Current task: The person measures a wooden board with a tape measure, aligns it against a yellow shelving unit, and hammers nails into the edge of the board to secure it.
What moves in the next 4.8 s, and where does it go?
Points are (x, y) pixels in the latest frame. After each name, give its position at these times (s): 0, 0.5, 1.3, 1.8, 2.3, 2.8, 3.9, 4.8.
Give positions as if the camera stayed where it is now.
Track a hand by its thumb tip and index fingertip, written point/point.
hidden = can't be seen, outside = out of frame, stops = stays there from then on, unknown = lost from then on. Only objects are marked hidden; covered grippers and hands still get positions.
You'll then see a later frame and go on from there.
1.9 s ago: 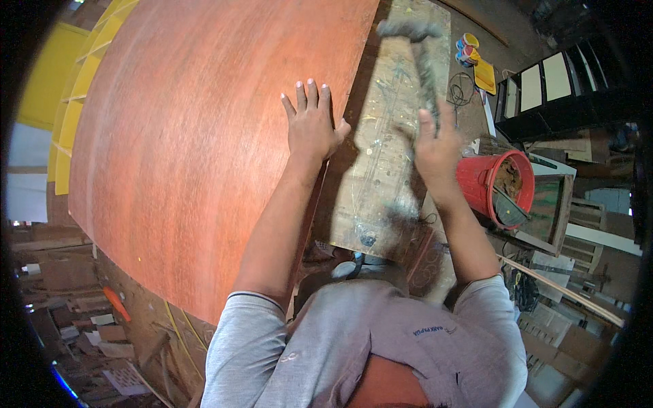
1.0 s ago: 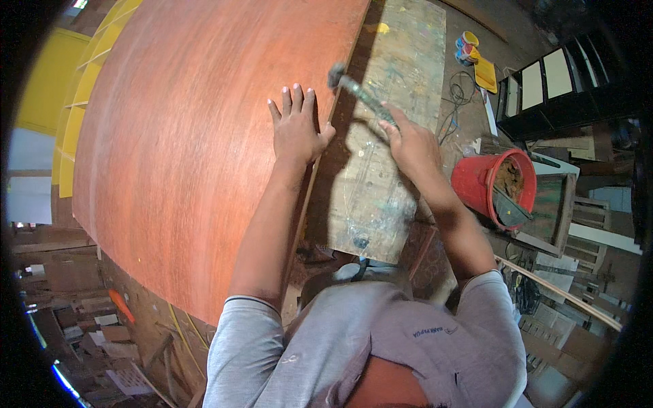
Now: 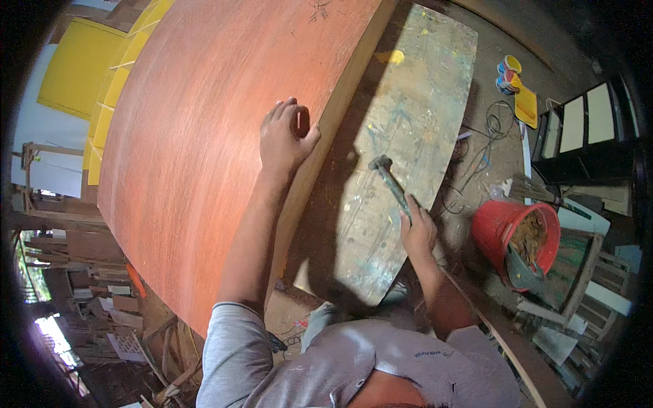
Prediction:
ball-peen hammer with paint-stained handle: (392, 185) (370, 200) (378, 195) (340, 249) (318, 258) (334, 249) (294, 245) (313, 252)
small metal nail: hidden hidden hidden (236, 227) (271, 228) (270, 228) (272, 224) (268, 235)
left hand: (312, 127)/(299, 105) (334, 18)/(316, 1) (231, 132)/(228, 134) (234, 215)/(233, 205) (269, 218)/(272, 213) (270, 219)/(271, 214) (275, 220)/(267, 201) (274, 246)/(262, 211)
right hand: (403, 215)/(408, 194) (394, 218)/(392, 203) (388, 224)/(394, 206) (333, 280)/(328, 276) (313, 284)/(305, 285) (324, 282)/(322, 280) (308, 279)/(326, 263) (298, 277)/(289, 279)

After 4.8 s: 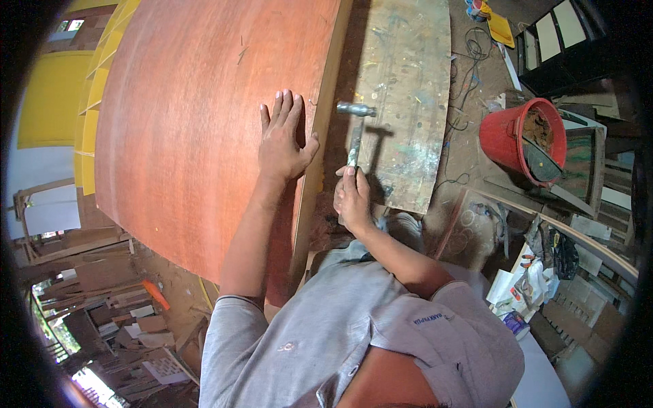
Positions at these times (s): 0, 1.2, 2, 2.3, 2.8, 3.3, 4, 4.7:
ball-peen hammer with paint-stained handle: (356, 135) (359, 88) (352, 107) (344, 112) (354, 98) (368, 107) (427, 112) (371, 182)
right hand: (346, 167)/(334, 178) (381, 128)/(390, 111) (379, 129)/(393, 118) (380, 126)/(392, 117) (369, 134)/(384, 124) (391, 135)/(400, 125) (440, 139)/(442, 130) (378, 217)/(386, 206)

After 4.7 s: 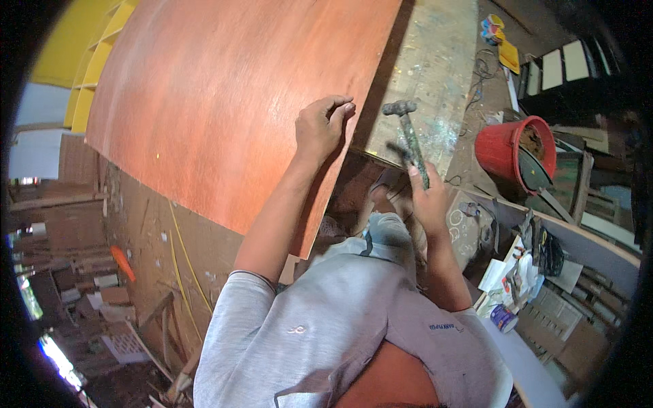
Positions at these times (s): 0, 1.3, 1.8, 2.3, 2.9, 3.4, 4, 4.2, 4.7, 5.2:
ball-peen hammer with paint-stained handle: (410, 137) (380, 129) (376, 153) (362, 151) (362, 153) (361, 153) (372, 150) (396, 119) (385, 119) (404, 96)
left hand: (347, 107)/(348, 103) (352, 123)/(344, 88) unknown
right hand: (415, 169)/(419, 163) (396, 167)/(405, 156) (360, 182)/(346, 187) (342, 179)/(331, 189) (350, 181)/(344, 189) (353, 180)/(347, 190) (367, 178)/(369, 183) (404, 156)/(412, 141) (415, 149)/(416, 124) (426, 136)/(429, 108)

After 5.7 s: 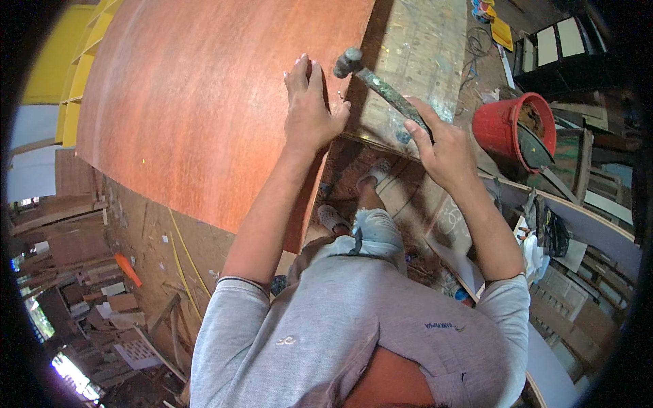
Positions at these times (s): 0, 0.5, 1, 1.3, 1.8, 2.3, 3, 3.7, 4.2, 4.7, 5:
ball-peen hammer with paint-stained handle: (383, 89) (376, 89) (377, 95) (382, 101) (389, 91) (373, 101) (363, 106) (445, 143) (397, 88) (374, 47) (377, 146)
small metal nail: hidden hidden hidden hidden hidden hidden hidden outside (292, 61) (307, 163) (316, 153)
left hand: (341, 98)/(328, 66) (336, 92)/(309, 58) (334, 93)/(305, 58) (329, 93)/(306, 57) (301, 95)/(303, 57) (303, 94)/(304, 58) (313, 95)/(304, 61) outside (293, 43)/(288, 43) (293, 164)/(298, 156) (307, 155)/(312, 147)
right hand: (409, 123)/(410, 96) (409, 122)/(408, 95) (408, 131)/(408, 106) (411, 134)/(411, 108) (415, 130)/(418, 102) (394, 132)/(399, 106) (394, 143)/(395, 117) (445, 170)/(449, 160) (385, 118)/(385, 117) (345, 87)/(355, 76) (366, 173)/(347, 172)

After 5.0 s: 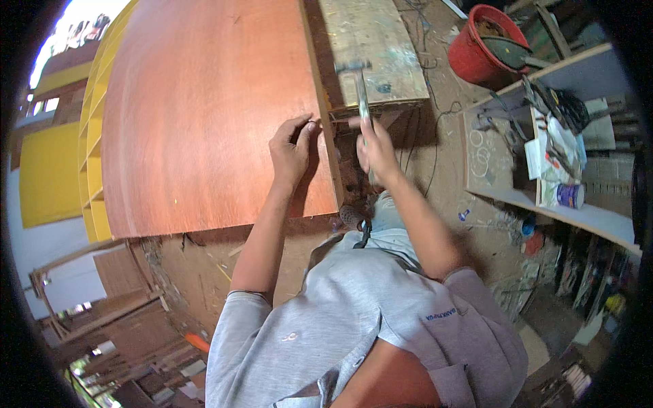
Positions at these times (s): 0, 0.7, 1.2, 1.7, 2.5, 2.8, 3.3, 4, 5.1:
ball-peen hammer with paint-stained handle: (361, 94) (360, 146) (356, 121) (345, 127) (353, 124) (370, 115) (349, 124) (347, 132) (356, 129)
left hand: (309, 125)/(310, 118) (310, 118)/(309, 115) (315, 122)/(308, 113) (316, 125)/(307, 109) (333, 148)/(294, 111) (333, 150)/(293, 111) (331, 152)/(294, 112) (333, 150)/(294, 111) (327, 152)/(290, 112)
right hand: (364, 118)/(350, 129) (363, 175)/(356, 189) (375, 151)/(383, 147) (371, 151)/(386, 143) (372, 150)/(382, 136) (372, 148)/(384, 135) (370, 150)/(383, 141) (369, 147)/(379, 135) (366, 157)/(370, 163)

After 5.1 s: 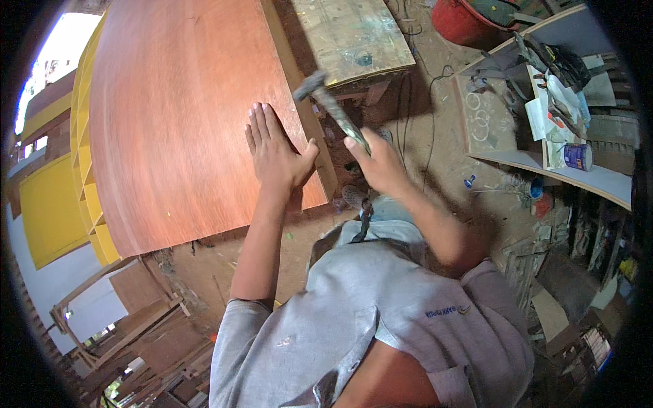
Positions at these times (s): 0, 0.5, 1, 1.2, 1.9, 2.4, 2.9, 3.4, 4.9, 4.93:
ball-peen hammer with paint-stained handle: (335, 110) (339, 125) (334, 111) (326, 116) (365, 74) (376, 72) (375, 161) (378, 190) (386, 193) (386, 194)
left hand: (308, 140)/(262, 105) (308, 143)/(264, 105) (310, 146)/(262, 109) (312, 144)/(264, 107) (205, 41)/(201, 41) (201, 39)/(196, 39) (312, 182)/(312, 178) (317, 182)/(317, 177) (323, 202)/(323, 175) (322, 203)/(322, 177)
right hand: (349, 140)/(357, 144) (330, 162)/(334, 175) (355, 139)/(360, 133) (360, 135)/(357, 106) (388, 95)/(390, 83) (401, 96)/(404, 85) (389, 195)/(397, 177) (392, 225)/(398, 207) (394, 230)/(400, 210) (394, 230)/(399, 211)

